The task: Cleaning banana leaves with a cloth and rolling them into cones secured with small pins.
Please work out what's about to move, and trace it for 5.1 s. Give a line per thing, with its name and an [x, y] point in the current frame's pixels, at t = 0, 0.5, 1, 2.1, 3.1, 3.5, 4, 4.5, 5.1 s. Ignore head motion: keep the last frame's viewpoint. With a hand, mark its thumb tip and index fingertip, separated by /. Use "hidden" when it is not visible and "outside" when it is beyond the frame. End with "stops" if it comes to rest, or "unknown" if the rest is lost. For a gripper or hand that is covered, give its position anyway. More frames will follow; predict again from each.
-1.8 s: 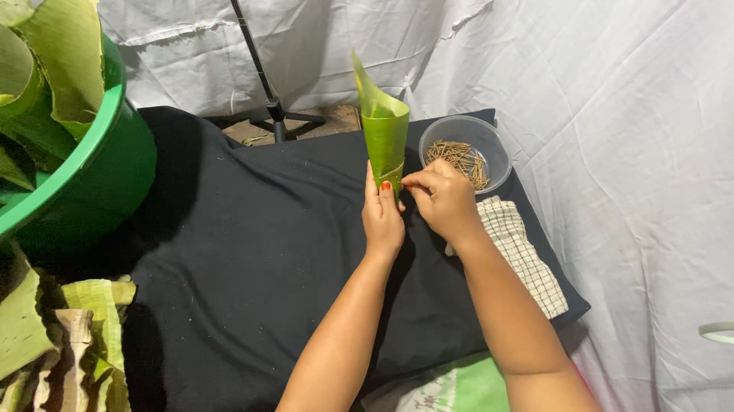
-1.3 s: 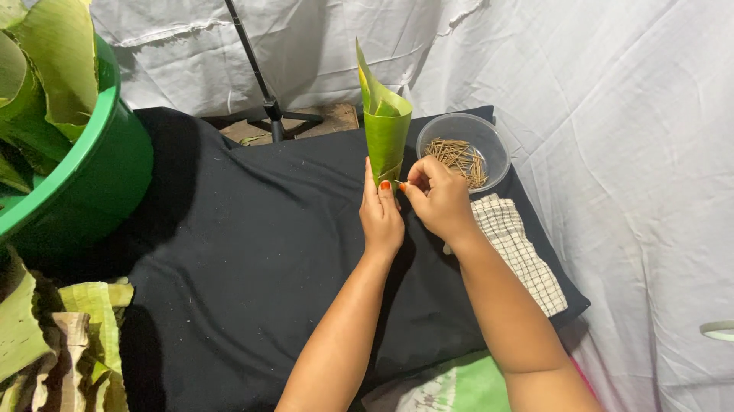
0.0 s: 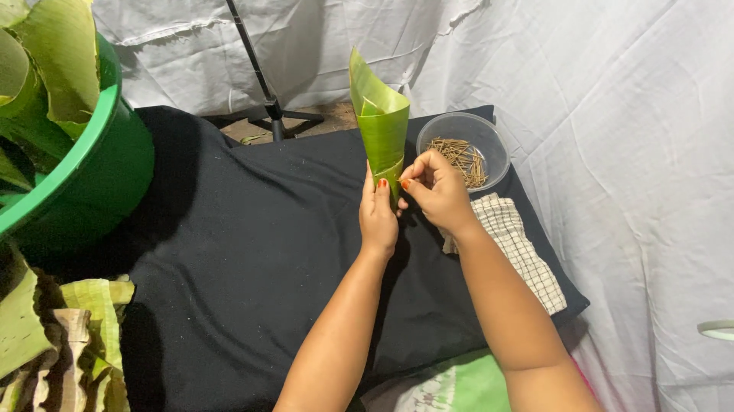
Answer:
rolled banana leaf cone: [384, 135] [392, 135] [395, 135] [393, 133] [395, 135] [387, 136] [396, 135] [397, 134] [403, 136]
left hand: [381, 181]/[370, 157] [388, 181]/[384, 156] [392, 182]/[394, 163] [382, 180]/[365, 151] [394, 180]/[377, 156] [383, 179]/[369, 158] [388, 182]/[379, 160] stops
right hand: [402, 185]/[413, 177] [405, 183]/[428, 173] [403, 182]/[428, 172] [416, 173]/[438, 171] [405, 171]/[429, 172] [418, 168]/[436, 182] [411, 171]/[423, 185] [405, 173]/[416, 186] [403, 173]/[413, 184]

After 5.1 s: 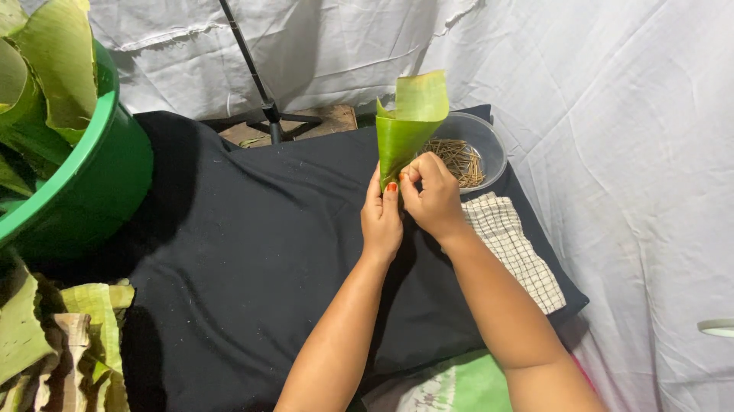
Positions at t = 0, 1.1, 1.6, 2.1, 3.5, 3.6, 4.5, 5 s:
rolled banana leaf cone: [404, 137] [413, 148] [396, 143] [401, 141] [428, 164] [432, 162] stops
small wooden pin: [397, 177] [411, 185] [406, 175] [409, 174] hidden hidden hidden hidden
left hand: [390, 184]/[381, 160] [400, 191]/[395, 169] [390, 183]/[382, 163] [409, 191]/[379, 157] [423, 207]/[401, 180] [426, 208]/[407, 181] [403, 188]/[424, 191] [397, 178]/[427, 202]
right hand: [405, 174]/[415, 185] [417, 183]/[445, 171] [413, 174]/[440, 166] [412, 173]/[442, 163] [470, 150]/[480, 127] [468, 146]/[472, 128] [497, 137]/[449, 120] [483, 137]/[449, 123]

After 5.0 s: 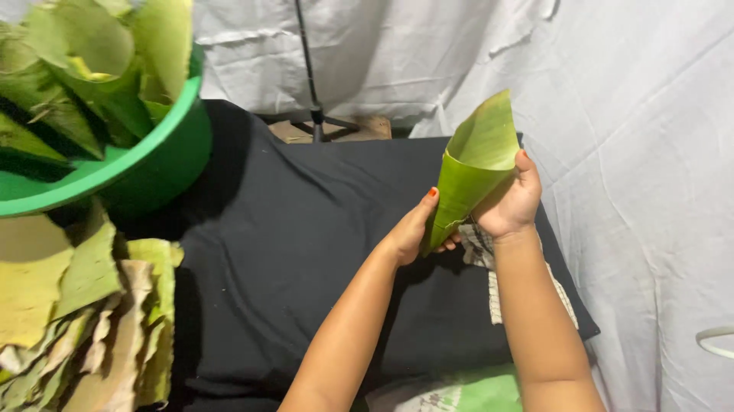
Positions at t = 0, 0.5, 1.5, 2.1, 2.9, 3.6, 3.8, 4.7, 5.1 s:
rolled banana leaf cone: [471, 174] [351, 155] outside [21, 74] [34, 75] [16, 83] [9, 78] [4, 82] outside
left hand: [432, 184]/[457, 210] [319, 166]/[350, 186] outside outside [23, 112]/[24, 110] outside outside outside outside
right hand: [520, 153]/[488, 137] [381, 116]/[335, 108] outside [15, 51]/[33, 37] [30, 40]/[37, 42] [20, 68]/[13, 41] [24, 53]/outside outside outside

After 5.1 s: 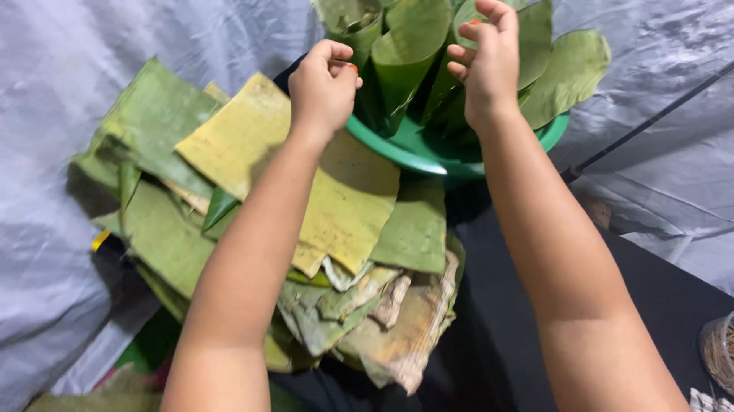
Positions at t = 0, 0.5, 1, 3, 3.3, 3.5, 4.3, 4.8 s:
yellow banana leaf sheet: [287, 174] [287, 174] [298, 168] hidden outside stops
square green banana leaf piece: [221, 214] [221, 214] [221, 214] [221, 214] [221, 214] [221, 214] [288, 187] [293, 184]
left hand: [345, 72]/[350, 58] [223, 152]/[224, 141] [233, 164]/[200, 148] unknown
right hand: [473, 30]/[478, 4] [393, 157]/[388, 128] [370, 263]/[359, 234] [439, 287]/[435, 270] [444, 281]/[441, 262] [430, 277]/[430, 258] [332, 228]/[328, 208] [326, 232]/[315, 215]

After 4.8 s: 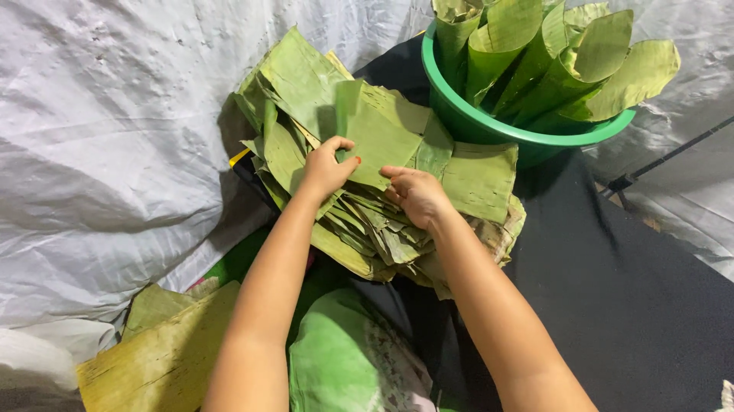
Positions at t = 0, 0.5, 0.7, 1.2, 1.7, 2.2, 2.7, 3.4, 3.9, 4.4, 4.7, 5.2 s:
square green banana leaf piece: [373, 140] [386, 152] [407, 159] [499, 196] [612, 294] [629, 345] stops
white checkered cloth: outside outside outside outside outside outside outside [704, 394] outside [657, 359] [719, 384] [729, 393]
left hand: [352, 161]/[353, 147] [334, 153]/[319, 126] [351, 162]/[350, 144] [428, 203]/[434, 187] [530, 292]/[541, 276] [554, 339]/[560, 326] [550, 334]/[554, 333] [553, 335]/[560, 329] [550, 333]/[561, 328] [557, 340]/[560, 337] [555, 339]/[561, 337] [546, 339]/[558, 334]
right hand: [394, 182]/[386, 169] [421, 188]/[414, 170] [452, 204]/[445, 181] [545, 265]/[545, 229] [642, 380]/[653, 346] outside/[692, 407] outside [580, 337]/[586, 316] [641, 328]/[638, 309] [569, 311]/[572, 292] [626, 320]/[633, 301] [643, 326]/[651, 308]

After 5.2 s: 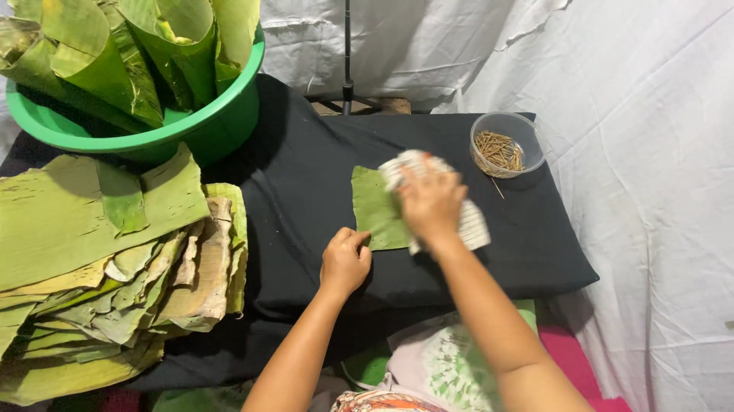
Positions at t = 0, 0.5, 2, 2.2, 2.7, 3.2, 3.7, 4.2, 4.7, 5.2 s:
white checkered cloth: [436, 203] [419, 213] [438, 200] [445, 200] [430, 201] [456, 192] [409, 221] [409, 221] [376, 210] [390, 184]
left hand: [361, 249]/[367, 238] [361, 243]/[366, 237] [357, 246]/[364, 242] [357, 246]/[364, 243] [357, 246]/[364, 242] [358, 249]/[366, 246] [360, 249]/[367, 245] [389, 246]/[388, 226] [418, 247]/[406, 221] [410, 218]/[408, 194]
right hand: [407, 186]/[405, 170] [389, 204]/[390, 183] [423, 188]/[416, 176] [443, 181]/[438, 173] [393, 203]/[390, 184] [460, 174]/[458, 160] [451, 205]/[452, 189] [455, 214]/[452, 200] [458, 214]/[458, 194] [459, 211]/[459, 193]

